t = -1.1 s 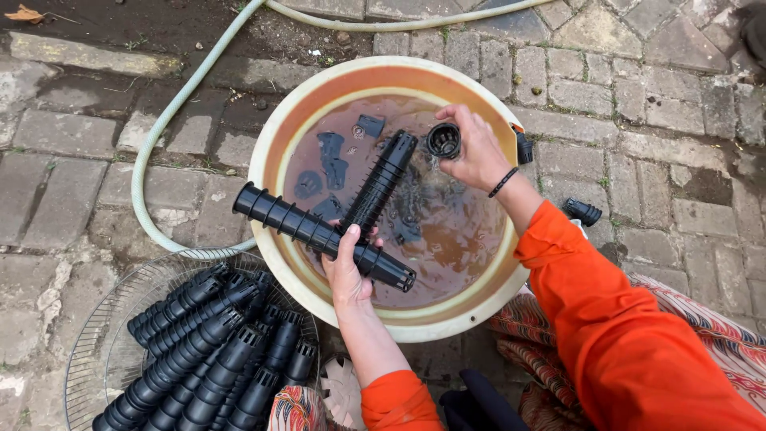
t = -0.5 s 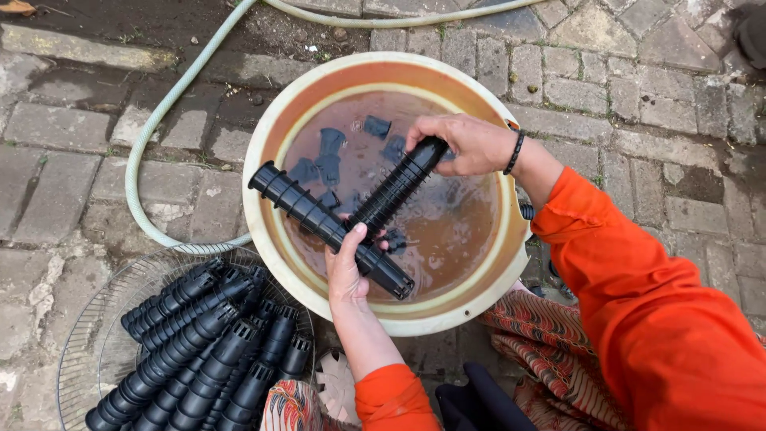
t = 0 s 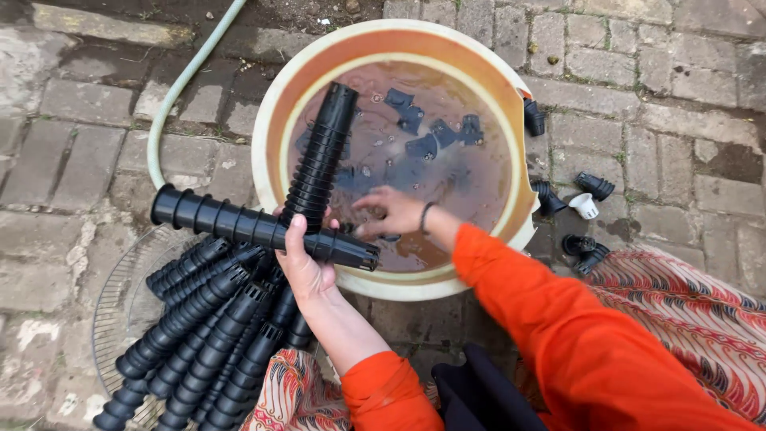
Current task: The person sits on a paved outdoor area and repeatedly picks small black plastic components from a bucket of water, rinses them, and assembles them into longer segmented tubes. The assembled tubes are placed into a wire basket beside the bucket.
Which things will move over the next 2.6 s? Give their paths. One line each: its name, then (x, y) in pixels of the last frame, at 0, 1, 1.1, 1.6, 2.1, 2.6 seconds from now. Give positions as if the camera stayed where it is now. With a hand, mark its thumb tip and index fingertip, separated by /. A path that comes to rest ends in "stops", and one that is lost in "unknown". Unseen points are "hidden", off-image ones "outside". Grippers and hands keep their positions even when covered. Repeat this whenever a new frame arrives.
black ribbed stack of net pots: (263, 229) (295, 249) (303, 247) (329, 237) (350, 227) (358, 222)
tightly nested black stack of net pots: (320, 158) (364, 174) (376, 176) (403, 166) (415, 162) (423, 163)
small black slotted net pot: hidden (448, 105) (471, 98) (520, 76) outside (494, 17)
small black net pot: hidden (481, 136) (510, 129) (566, 106) (517, 51) (461, 72)
left hand: (302, 219)/(283, 205) (332, 238)/(317, 218) (342, 240)/(324, 221) (365, 230)/(354, 209) (380, 219)/(370, 199) (387, 215)/(374, 196)
right hand: (362, 233)/(354, 207) (478, 86)/(461, 92) (499, 86)/(480, 74) (542, 68)/(525, 52) outside/(529, 7) (477, 28)/(512, 10)

